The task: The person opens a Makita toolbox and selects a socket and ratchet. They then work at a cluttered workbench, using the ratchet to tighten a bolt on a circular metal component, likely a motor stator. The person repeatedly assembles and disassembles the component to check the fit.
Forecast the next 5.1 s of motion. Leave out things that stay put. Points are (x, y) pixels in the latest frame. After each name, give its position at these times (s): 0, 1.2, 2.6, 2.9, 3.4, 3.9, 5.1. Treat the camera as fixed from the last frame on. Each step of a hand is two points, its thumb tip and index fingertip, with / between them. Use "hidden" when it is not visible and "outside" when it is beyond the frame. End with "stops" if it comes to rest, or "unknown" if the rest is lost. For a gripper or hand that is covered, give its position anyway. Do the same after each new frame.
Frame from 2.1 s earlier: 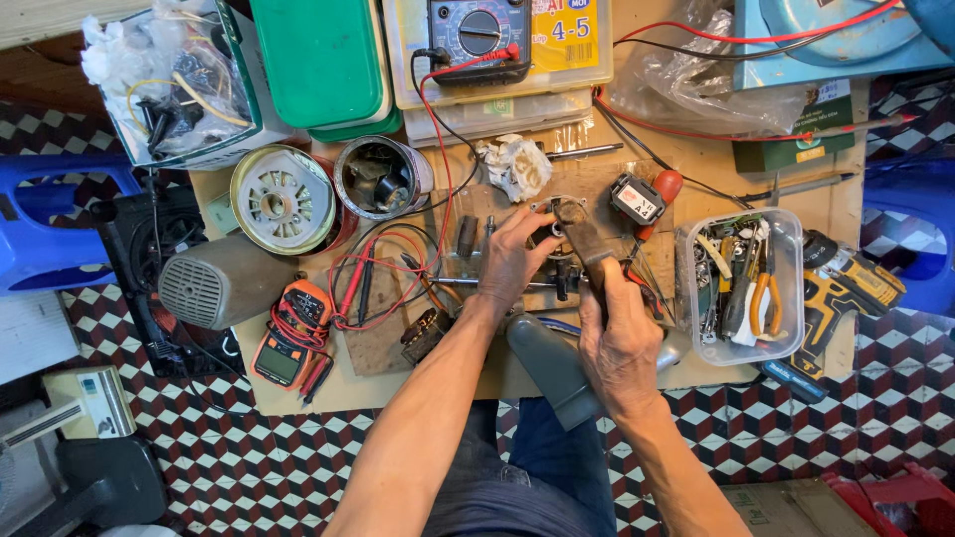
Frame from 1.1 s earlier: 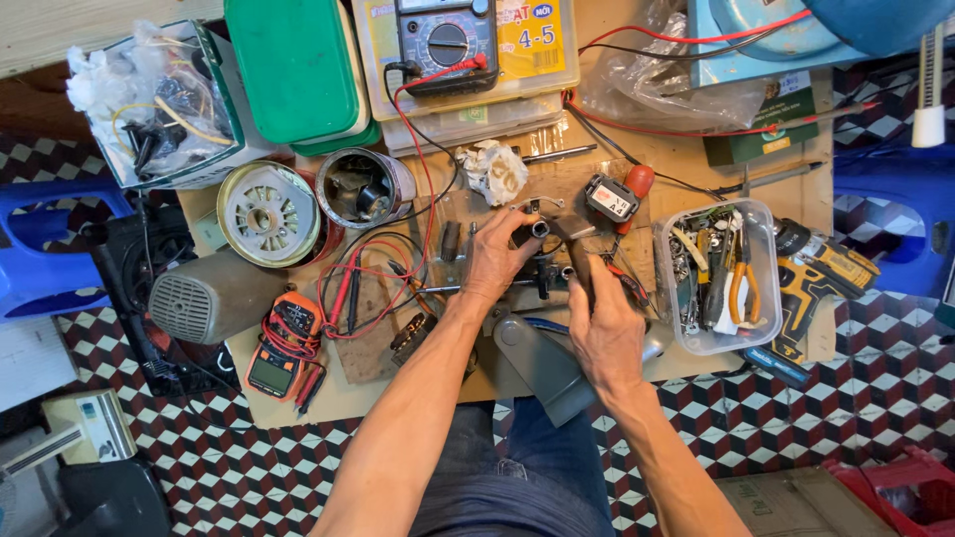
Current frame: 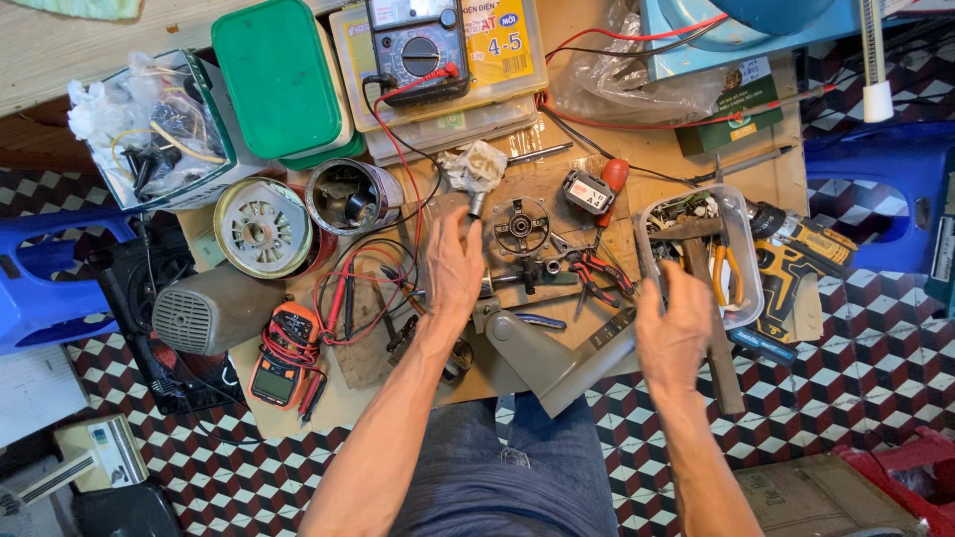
chrome socket: (475, 207) (461, 235) stops
round metal motor end cover: (521, 227) (517, 257) (535, 235) (524, 230) (521, 225) (524, 226) (387, 345)
left hand: (479, 228)/(463, 212) (490, 266)/(491, 253) (515, 262)/(516, 219) (499, 254)/(506, 222) (487, 242)/(498, 225) (503, 254)/(506, 221) (375, 355)/(394, 332)
right hand: (645, 287)/(662, 267) (536, 299)/(531, 268) (546, 253)/(543, 231) (554, 242)/(560, 207) (545, 241)/(537, 210) (556, 243)/(550, 202) (442, 341)/(441, 300)

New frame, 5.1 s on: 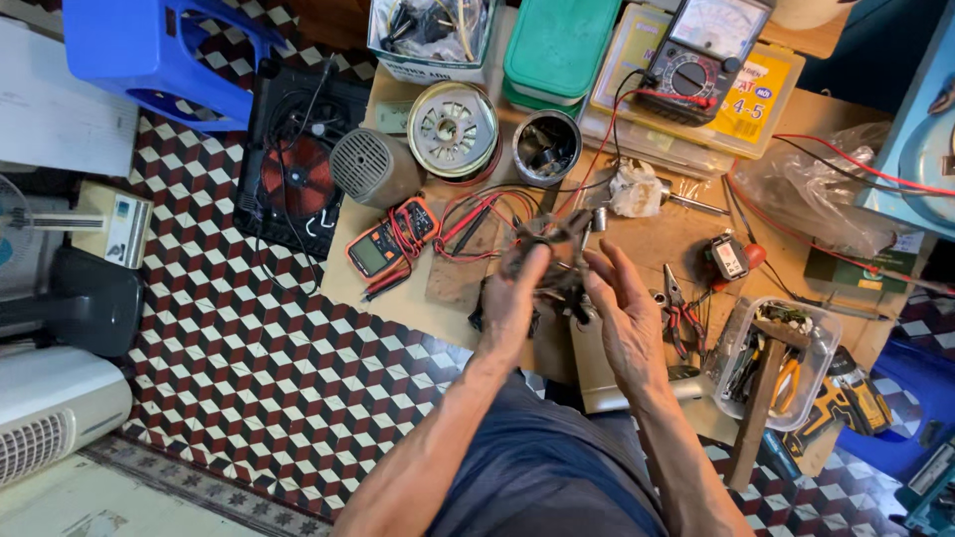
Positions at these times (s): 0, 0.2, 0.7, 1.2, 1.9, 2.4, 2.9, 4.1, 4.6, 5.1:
round metal motor end cover: (549, 254) (377, 252) (385, 262) (491, 253) (649, 221) (655, 220) (658, 223) (647, 223) (638, 233) (663, 229)
motor rotor with steel shaft: hidden (584, 276) (587, 282) (606, 287) (703, 326) (712, 314) (703, 297) (663, 283) (676, 286) (720, 273)
left hand: (536, 254)/(548, 247) (377, 249)/(392, 237) (387, 259)/(394, 249) (452, 233)/(491, 236) (634, 193)/(647, 209) (649, 196)/(639, 205) (655, 203)/(643, 201) (650, 178)/(671, 210) (645, 192)/(655, 212) (674, 186)/(679, 223)
right hand: (602, 278)/(610, 245) (629, 277)/(635, 263) (593, 298)/(604, 270) (597, 300)/(620, 284) (680, 338)/(720, 319) (691, 327)/(730, 308) (689, 306)/(711, 303) (652, 288)/(684, 291) (669, 287)/(682, 293) (704, 272)/(728, 272)

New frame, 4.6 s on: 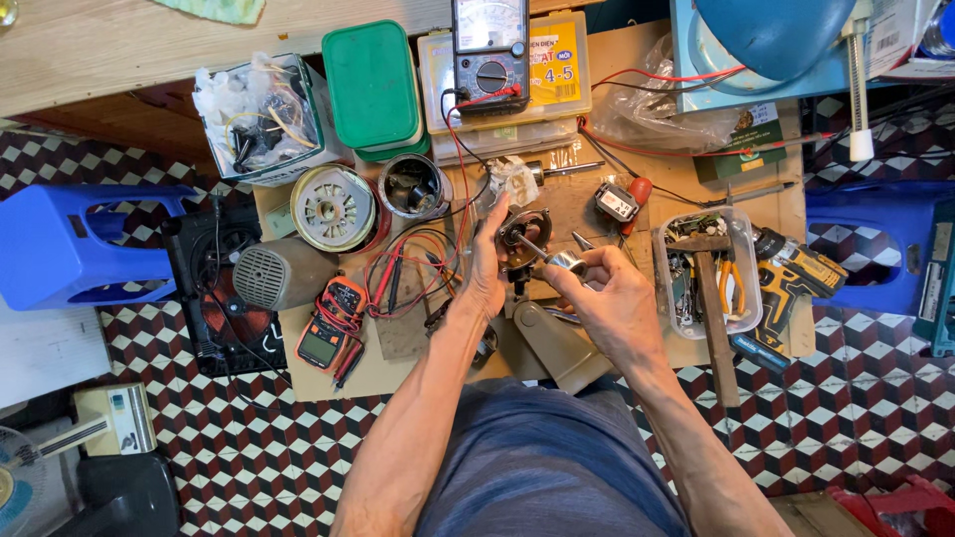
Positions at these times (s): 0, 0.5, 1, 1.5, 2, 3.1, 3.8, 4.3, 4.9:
round metal motor end cover: (521, 234) (536, 222) (587, 185) (587, 177) (577, 172) (561, 176) (572, 188) (581, 191) (581, 191)
motor rotor with steel shaft: (564, 265) (589, 237) (659, 182) (656, 166) (634, 173) (615, 182) (605, 182) (609, 185) (600, 195)
left hand: (501, 201)/(527, 209) (518, 186)/(551, 208) (569, 141)/(604, 182) (572, 132)/(595, 161) (555, 132)/(587, 156) (543, 141)/(574, 164) (569, 156)/(599, 177) (579, 161)/(594, 181) (577, 158)/(593, 184)
right hand: (550, 272)/(570, 269) (566, 247)/(593, 234) (632, 192)/(647, 181) (626, 175)/(645, 162) (621, 193)/(644, 160) (603, 203)/(618, 180) (590, 200)/(610, 177) (602, 213)/(622, 173) (612, 198)/(611, 194)

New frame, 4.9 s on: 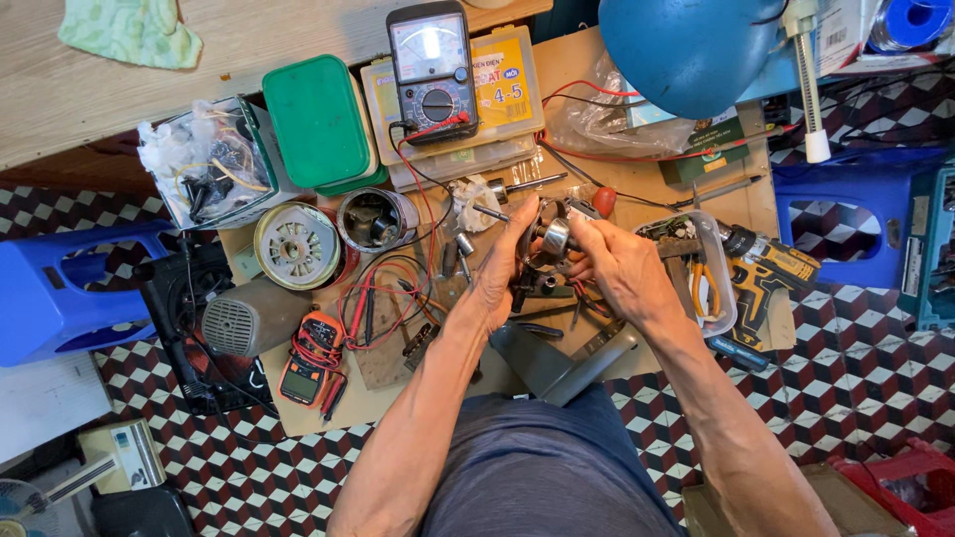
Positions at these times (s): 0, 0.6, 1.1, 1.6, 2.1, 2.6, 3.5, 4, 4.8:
round metal motor end cover: (539, 231) (533, 223) (535, 229) (530, 224) (531, 225) (530, 228) (484, 217) (544, 180) (581, 155)
motor rotor with steel shaft: (557, 237) (560, 233) (550, 235) (572, 241) (572, 246) (576, 260) (593, 270) (565, 259) (565, 259)
left hand: (529, 202)/(552, 220) (510, 201)/(540, 212) (508, 200)/(542, 206) (499, 194)/(537, 200) (505, 193)/(535, 198) (502, 201)/(529, 210) (438, 192)/(503, 209) (501, 151)/(556, 161) (546, 126)/(575, 127)
right hand: (570, 238)/(572, 228) (551, 256)/(573, 222) (541, 254)/(570, 220) (562, 262)/(590, 228) (565, 268)/(592, 231) (573, 284)/(590, 243) (587, 285)/(612, 266) (611, 215)/(607, 204) (616, 164)/(608, 138)

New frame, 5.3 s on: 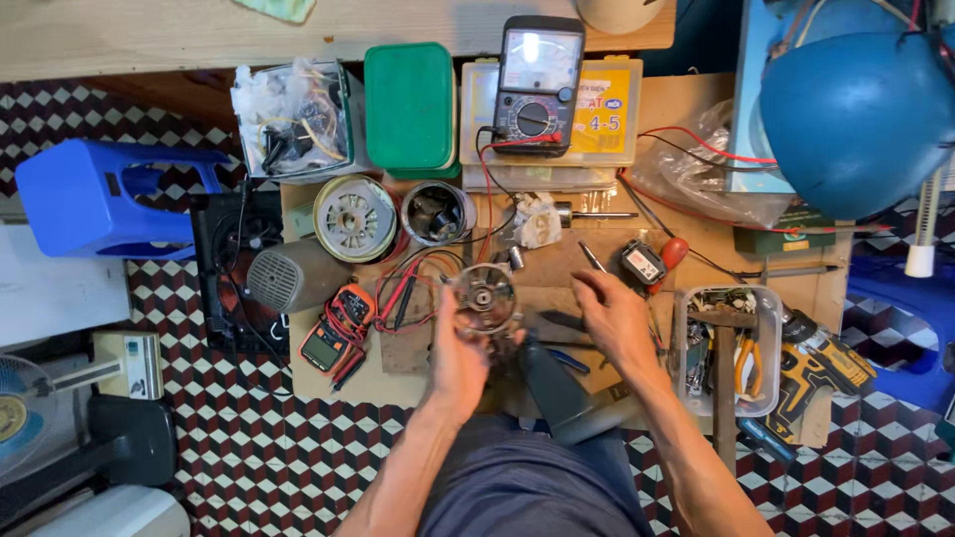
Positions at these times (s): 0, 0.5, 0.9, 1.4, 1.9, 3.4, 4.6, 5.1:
chrome socket: (516, 258) (516, 260) (611, 274) (679, 263) (655, 245) (720, 277) (712, 271) (709, 269)
round metal motor end cover: (483, 298) (423, 297) (504, 276) (607, 241) (639, 237) (625, 247) (638, 250) (629, 248)
left hand: (443, 291)/(488, 292) (380, 301)/(427, 292) (463, 267)/(501, 262) (569, 223)/(605, 227) (603, 224)/(630, 227) (586, 222)/(627, 232) (599, 226)/(642, 243) (590, 225)/(630, 243)
right hand: (580, 286)/(578, 274) (516, 271)/(520, 250) (628, 273)/(614, 266) (703, 272)/(700, 258) (650, 262)/(670, 239) (733, 287)/(726, 269) (726, 281)/(713, 263) (720, 278)/(708, 261)

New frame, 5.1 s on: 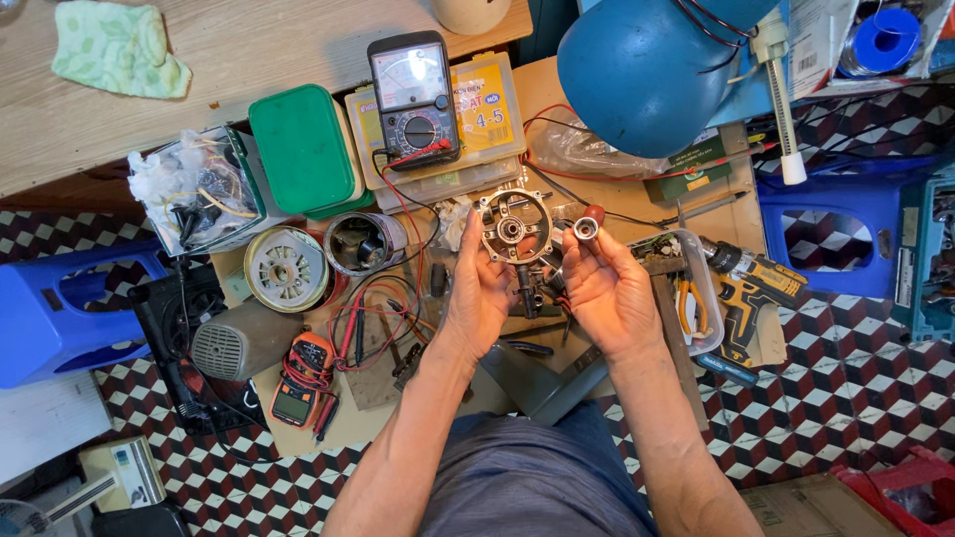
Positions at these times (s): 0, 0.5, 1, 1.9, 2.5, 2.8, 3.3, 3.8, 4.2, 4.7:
chrome socket: (586, 228) (583, 233) (579, 234) (562, 251) (560, 252) (556, 252) (556, 252) (555, 252) (550, 247) (547, 244)
round metal motor end cover: (515, 228) (511, 230) (504, 233) (508, 238) (503, 239) stops
left hand: (469, 216)/(518, 223) (466, 219)/(518, 226) (466, 227)/(501, 226) (475, 236)/(504, 235) (462, 233)/(499, 229) (459, 230)/(492, 229) (459, 232)/(487, 227) (452, 228)/(508, 233) stops
right hand: (603, 233)/(591, 221) (600, 234)/(584, 226) (599, 233)/(581, 227) (583, 243)/(560, 235) (581, 244)/(558, 235) (579, 244)/(556, 236) (578, 244)/(555, 235) (576, 244)/(552, 235) (573, 239)/(548, 230) (571, 236)/(547, 228)

